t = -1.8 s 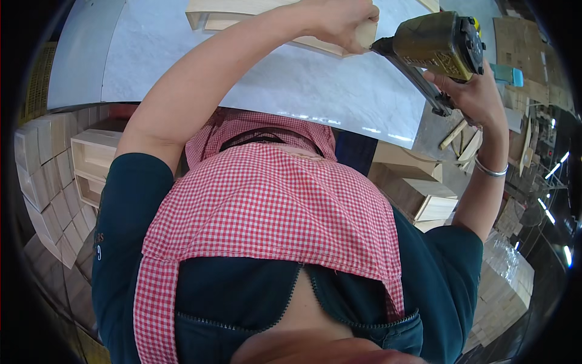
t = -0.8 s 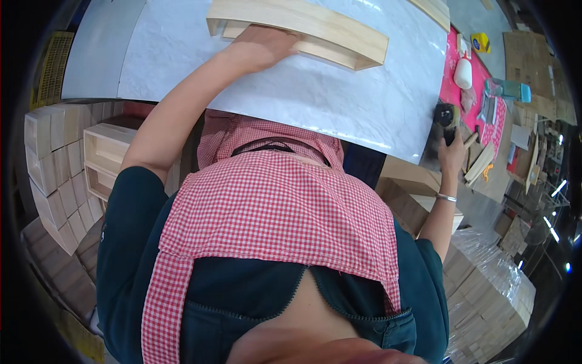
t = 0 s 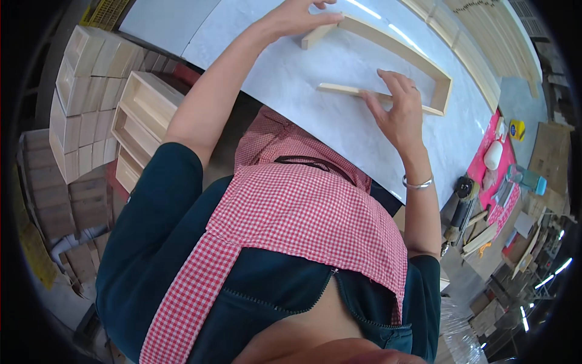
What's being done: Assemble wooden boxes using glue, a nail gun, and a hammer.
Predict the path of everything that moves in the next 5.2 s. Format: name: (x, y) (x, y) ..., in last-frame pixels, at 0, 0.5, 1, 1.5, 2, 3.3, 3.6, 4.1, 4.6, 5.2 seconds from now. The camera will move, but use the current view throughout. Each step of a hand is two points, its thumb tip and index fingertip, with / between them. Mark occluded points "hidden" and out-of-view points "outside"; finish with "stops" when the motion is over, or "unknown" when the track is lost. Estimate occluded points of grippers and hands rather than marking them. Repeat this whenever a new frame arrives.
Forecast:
rectangular wooden box frame: (377, 66) (388, 74) (388, 73) (389, 72) (394, 71) (428, 81) (428, 83) (429, 85) (424, 76) (424, 73)
pneumatic nail gun: (462, 205) (462, 205) (462, 205) (462, 205) (462, 205) (431, 167) (429, 168) (429, 167) (417, 166) (415, 166)
left hand: (335, 21)/(336, 0) (345, 48)/(353, 29) (329, 69)/(352, 33) (338, 70)/(356, 28) (333, 73)/(352, 30) (387, 94)/(379, 47) (389, 97)/(382, 52) (389, 97)/(381, 52) (391, 79)/(377, 42) (388, 78)/(375, 38)
right hand: (368, 94)/(379, 74) (366, 79)/(374, 77) (365, 80)/(374, 81) (338, 79)/(332, 64) (453, 145)/(471, 140) (395, 174)/(415, 159) (393, 173)/(413, 158) (394, 173)/(411, 159) (387, 173)/(402, 161) (385, 173)/(398, 162)

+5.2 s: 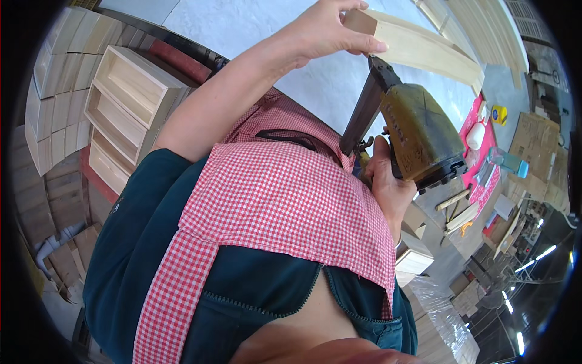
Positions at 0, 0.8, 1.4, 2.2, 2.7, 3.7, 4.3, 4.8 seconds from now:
rectangular wooden box frame: (416, 47) (408, 31) (360, 9) (354, 13) (345, 27) (349, 33) (343, 37) (338, 31)
pneumatic nail gun: (414, 132) (452, 178) (443, 185) stops
white glue bottle with red nozzle: (476, 136) (476, 136) (476, 136) (499, 142) (488, 137) (337, 35) (343, 8) (377, 18)
left hand: (382, 48)/(368, 11) (392, 33)/(366, 13) outside/(302, 25) (328, 24)/(342, 18) (317, 27)/(332, 18) (345, 92)/(349, 73) stops
right hand: (377, 143)/(389, 133) (438, 188)/(452, 187) (470, 149)/(475, 152) (497, 142)/(494, 149) (488, 142)/(487, 138) (339, 45)/(365, 25) (344, 12)/(371, 7) (379, 20)/(402, 22)

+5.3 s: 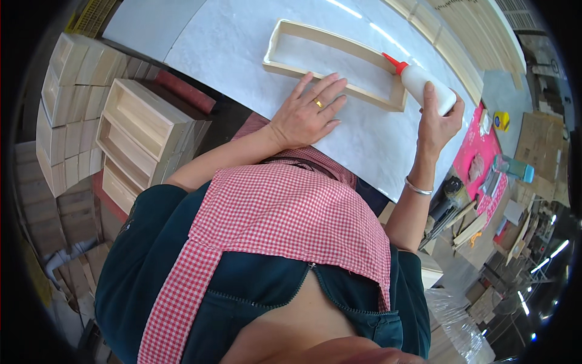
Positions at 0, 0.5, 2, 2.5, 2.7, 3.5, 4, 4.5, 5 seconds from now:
rectangular wooden box frame: (334, 62) (337, 65) (336, 62) (338, 63) (337, 65) (351, 70) (341, 82) (345, 76) (350, 83)
white glue bottle with red nozzle: (426, 87) hidden (357, 92) (415, 130) (430, 142) (487, 145) (478, 152) stops

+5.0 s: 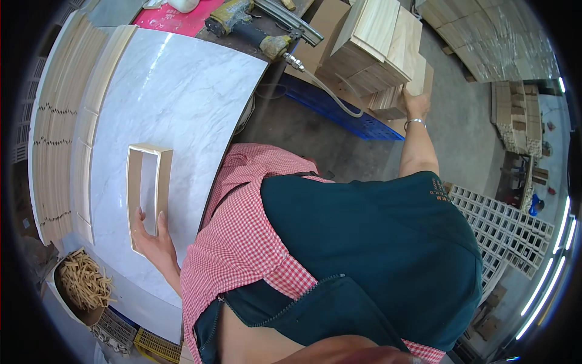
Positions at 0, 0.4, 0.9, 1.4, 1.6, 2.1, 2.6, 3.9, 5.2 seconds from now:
wide wooden panel: (417, 75) (428, 70) (228, 7) (122, 155) (109, 141) (93, 169) (89, 182) (144, 201) (151, 203)
left hand: (159, 217)/(140, 211) (153, 213)/(133, 208) (128, 184)/(98, 174) (102, 212)/(91, 197) (101, 209)/(93, 194) (112, 204)/(97, 185) (111, 224)/(95, 206) (166, 255)/(161, 256) (166, 258)/(162, 259)
right hand: (404, 91)/(418, 99) (414, 86)/(431, 93) (290, 47)/(301, 0) (172, 118)/(120, 100) (129, 106)/(105, 55) (136, 205)/(106, 206) (132, 211)/(100, 209) (132, 138)/(142, 140) (173, 139)/(171, 138)

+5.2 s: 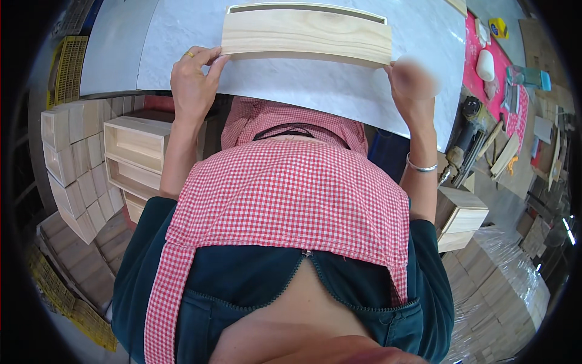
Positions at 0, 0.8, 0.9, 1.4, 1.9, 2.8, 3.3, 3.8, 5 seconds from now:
narrow wooden strip: hidden (511, 152) (507, 153) (508, 153) (506, 159) (367, 0) outside (311, 3) (309, 7)
left hand: (224, 57)/(218, 51) (181, 70)/(172, 56) (177, 71)/(168, 58) (188, 45)/(180, 28) (186, 42)/(177, 25) outside outside (241, 4)/outside (236, 4)/(234, 5)
right hand: (391, 71)/(391, 68) (497, 160)/(496, 165) (493, 165)/(492, 170) (493, 166)/(491, 170) (497, 179)/(494, 182) (454, 48)/(450, 38) (400, 12)/(397, 8) (391, 19)/(388, 15) (391, 16)/(389, 15)

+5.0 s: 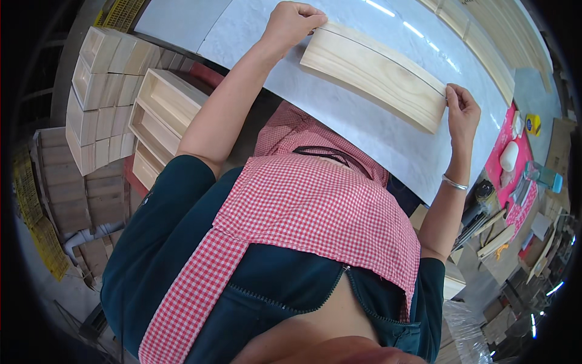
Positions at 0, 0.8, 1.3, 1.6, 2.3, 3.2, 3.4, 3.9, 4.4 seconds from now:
wide wooden panel: (374, 77) (374, 79) (372, 80) (372, 78) (383, 81) (382, 81) (386, 83) (382, 80) (380, 81)
narrow wooden strip: (387, 53) (385, 53) (387, 55) (389, 56) (399, 59) (400, 59) (402, 60) (401, 60) (396, 58)
left hand: (327, 21)/(324, 20) (412, 110)/(438, 74) (406, 118)/(431, 85) (408, 120)/(431, 87) (403, 115)/(427, 85) (398, 115)/(429, 78) (400, 117)/(430, 79) (401, 117)/(428, 81) (400, 115)/(417, 90)
right hand: (450, 89)/(448, 87) (444, 108)/(446, 104) (438, 108)/(442, 102) (437, 107)/(440, 102) (426, 136)/(432, 130) (427, 134)/(427, 127) (438, 114)/(441, 106) (431, 106)/(438, 96) (423, 138)/(429, 132)

